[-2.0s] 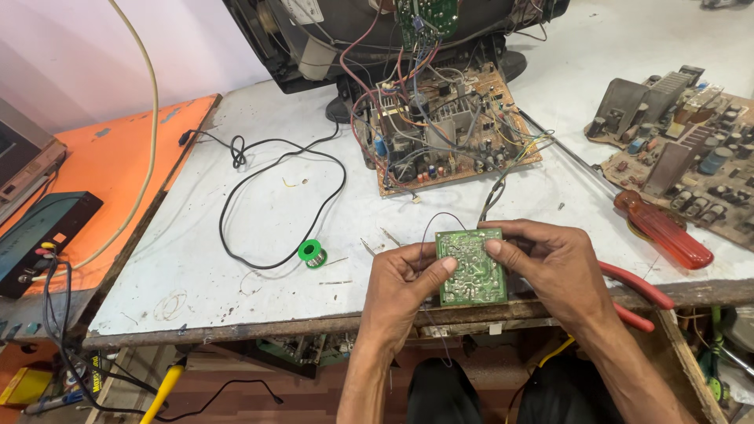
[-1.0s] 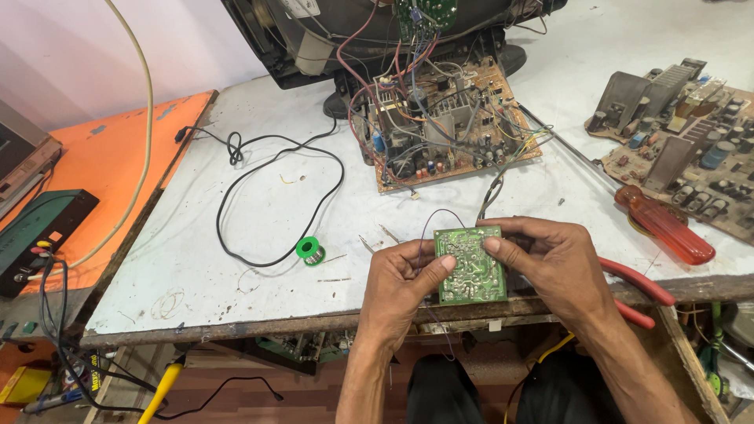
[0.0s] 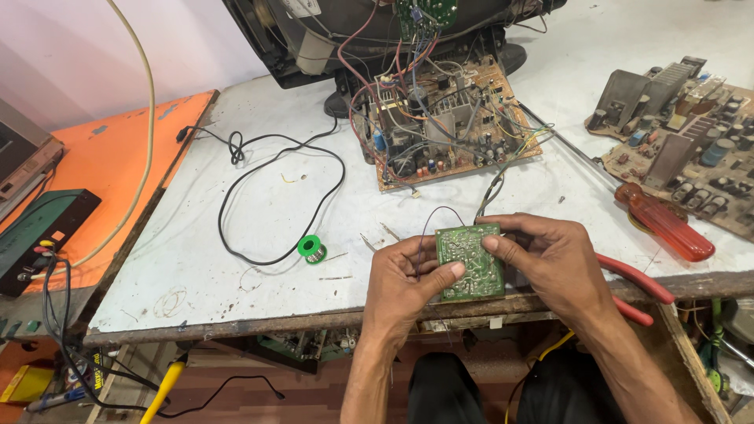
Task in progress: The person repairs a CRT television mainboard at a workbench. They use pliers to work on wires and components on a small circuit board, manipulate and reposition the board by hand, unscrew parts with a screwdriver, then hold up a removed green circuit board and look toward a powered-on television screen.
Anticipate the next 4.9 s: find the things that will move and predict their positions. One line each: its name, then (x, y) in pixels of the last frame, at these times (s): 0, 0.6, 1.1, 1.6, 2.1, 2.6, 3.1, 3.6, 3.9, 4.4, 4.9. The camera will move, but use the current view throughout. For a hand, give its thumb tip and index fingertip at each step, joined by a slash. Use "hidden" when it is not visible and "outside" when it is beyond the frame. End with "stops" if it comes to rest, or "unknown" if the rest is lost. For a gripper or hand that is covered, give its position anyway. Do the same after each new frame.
small green and brown circuit board: (470, 263) (463, 239) (465, 251) (425, 231) (399, 226) (405, 232) (417, 238) (426, 238) (428, 242) (426, 238) (418, 258)
small U-shaped metal heat sink: (381, 238) (381, 238) (381, 238) (381, 238) (381, 238) (381, 238) (381, 238) (381, 238) (381, 238) (367, 217) (370, 240)
left hand: (463, 264)/(460, 240) (463, 252)/(450, 219) (485, 275)/(468, 225) (446, 257)/(419, 201) (425, 250)/(377, 185) (428, 253)/(385, 198) (436, 258)/(416, 224) (441, 254)/(424, 226) (446, 264)/(427, 222) (357, 227)/(360, 219) (376, 260)/(367, 252)
right hand: (488, 239)/(481, 220) (483, 229)/(478, 206) (497, 223)/(480, 209) (454, 194)/(448, 184) (421, 222)/(421, 188) (428, 225)/(423, 196) (436, 226)/(430, 199) (443, 226)/(436, 200) (447, 230)/(441, 204) (448, 214)/(442, 197) (490, 261)/(499, 225)

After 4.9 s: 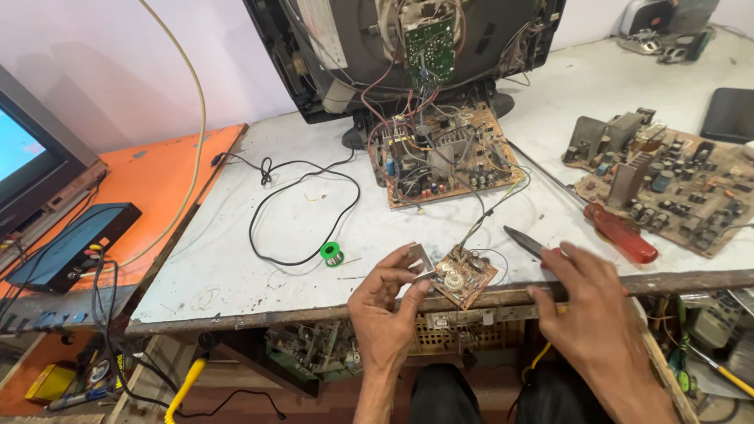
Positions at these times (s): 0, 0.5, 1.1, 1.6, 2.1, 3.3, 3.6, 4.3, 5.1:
small green and brown circuit board: (463, 277) (463, 277) (463, 277) (473, 286) (481, 284) (501, 282) (504, 281) (497, 279) (496, 281)
small U-shaped metal heat sink: (421, 264) (411, 275) (500, 332) (509, 261) (509, 266) (516, 274) (515, 273) (512, 274) (510, 279)
red-handled pliers: (544, 253) (560, 275) (588, 252) stops
left hand: (427, 284)/(417, 276) (397, 298)/(400, 259) (509, 367)/(472, 334) (480, 333)/(472, 303) (504, 304)/(468, 257) (523, 304)/(499, 247) (524, 304)/(498, 246) (513, 303)/(493, 242) (515, 307)/(497, 247)
right hand: (538, 288)/(547, 254) (561, 296)/(574, 264) (505, 384)/(517, 336) (524, 287)/(522, 261) (516, 274)/(514, 250) (538, 271)/(526, 245) (539, 274)/(529, 246) (540, 277)/(526, 255) (541, 280)/(524, 244)

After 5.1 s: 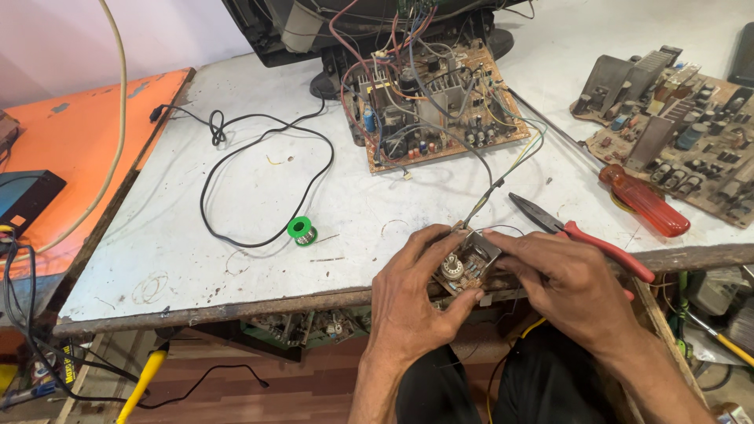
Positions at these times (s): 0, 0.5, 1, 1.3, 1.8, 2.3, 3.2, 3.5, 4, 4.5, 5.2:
small green and brown circuit board: (463, 265) (466, 266) (468, 259) (480, 256) (480, 249) (485, 254) (475, 264) (480, 262) (484, 258) (478, 250) (481, 247)
small U-shaped metal heat sink: (481, 249) (483, 253) (476, 251) (484, 250) (485, 243) (496, 243) (494, 249) (501, 247) (516, 241) (518, 235) (519, 233)
left hand: (479, 297)/(463, 236) (485, 280)/(460, 242) (476, 286)/(476, 245) (477, 281)/(477, 240) (481, 277)/(480, 232) (492, 276)/(483, 228) (485, 301)/(478, 225) (494, 303)/(470, 218) (500, 312)/(466, 205) (491, 304)/(461, 200) (495, 299)/(459, 193)
right hand: (507, 266)/(491, 231) (532, 263)/(538, 209) (589, 271)/(597, 233) (612, 269)/(620, 235) (595, 279)/(601, 223) (529, 266)/(517, 232) (514, 271)/(491, 242) (522, 273)/(504, 255) (544, 265)/(522, 252) (555, 265)/(526, 246) (564, 267)/(532, 252)

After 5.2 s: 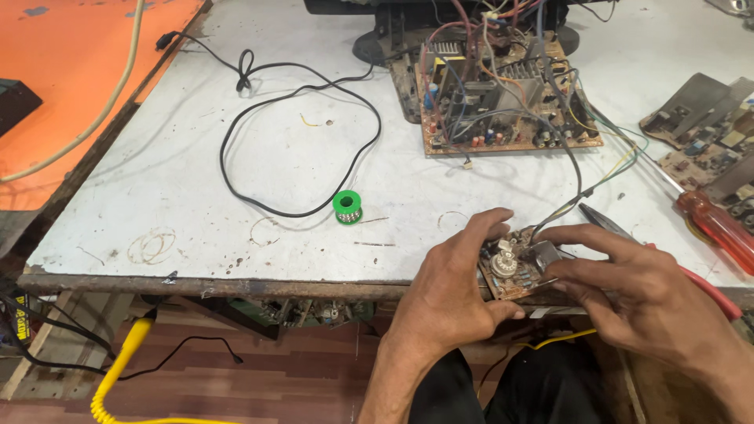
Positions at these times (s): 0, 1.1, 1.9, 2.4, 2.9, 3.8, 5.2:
small green and brown circuit board: (515, 266) (518, 262) (529, 267) (570, 290) (590, 295) (584, 321) (578, 314)
small U-shaped metal heat sink: (544, 256) (542, 251) (554, 254) (586, 286) (593, 290) (580, 313) (574, 307)
left hand: (526, 319)/(508, 212) (537, 315)/(516, 208) (546, 319)/(528, 214) (588, 335)/(595, 245) (596, 329)/(582, 246) (591, 349)/(558, 262) (592, 346)/(584, 283)
right hand: (583, 295)/(554, 276) (568, 291)/(549, 266) (596, 291)/(554, 276) (581, 313)/(595, 226) (603, 333)/(649, 247) (613, 321)/(613, 283) (598, 318)/(609, 272)

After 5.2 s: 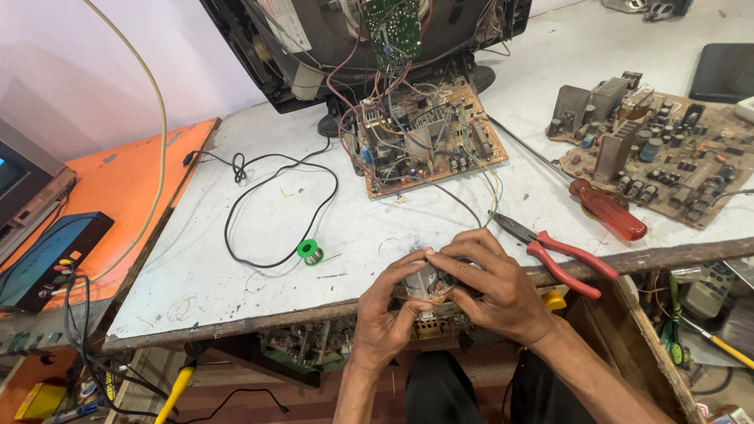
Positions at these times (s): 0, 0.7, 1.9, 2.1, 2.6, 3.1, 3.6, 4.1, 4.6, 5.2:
small green and brown circuit board: (424, 286) (440, 286) (441, 282) (441, 280) (435, 278) (433, 278) (427, 276) (426, 276) (456, 287) (471, 298)
small U-shaped metal heat sink: (421, 281) (450, 283) (463, 278) (463, 276) (456, 274) (453, 275) (448, 276) (448, 277) (484, 288) (497, 297)
left hand: (435, 306)/(423, 264) (450, 303)/(425, 273) (479, 303)/(414, 248) (477, 303)/(409, 246) (467, 306)/(401, 242) (462, 305)/(402, 245) (461, 302)/(401, 244) (453, 298)/(401, 251) (467, 291)/(461, 276) (499, 317)/(476, 284)
right hand: (454, 289)/(427, 253) (464, 303)/(442, 241) (484, 295)/(451, 260) (482, 295)/(452, 260) (467, 293)/(446, 257) (464, 289)/(444, 255) (462, 290)/(439, 254) (462, 295)/(439, 257) (490, 305)/(472, 259) (498, 314)/(482, 263)

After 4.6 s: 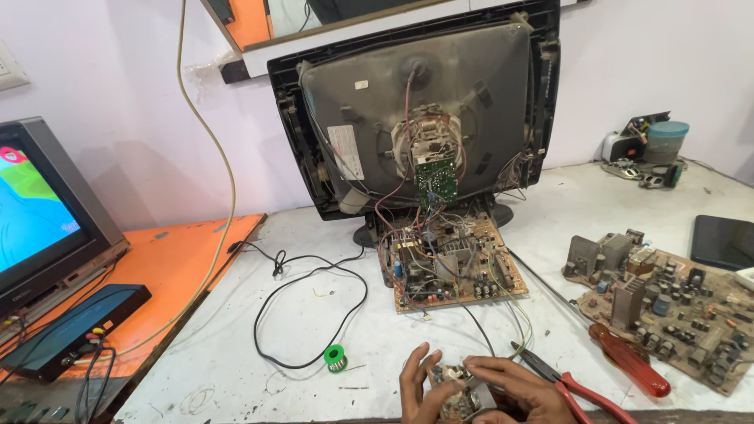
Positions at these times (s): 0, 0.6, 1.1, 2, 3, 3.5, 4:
small green and brown circuit board: (456, 392) (468, 402) (468, 404) (459, 393) (450, 389) stops
small U-shaped metal heat sink: (481, 397) (490, 403) (491, 408) (484, 410) (443, 390) (432, 381) (435, 383)
left hand: (466, 398)/(461, 383) (491, 422)/(472, 388) outside/(465, 383) outside/(482, 406) (451, 409)/(447, 391) (430, 395)/(436, 385) (418, 374)/(440, 373)
right hand: (485, 414)/(471, 367) (491, 421)/(478, 370) outside/(483, 380) outside/(479, 384) outside/(495, 361) outside/(490, 370) outside/(488, 373)

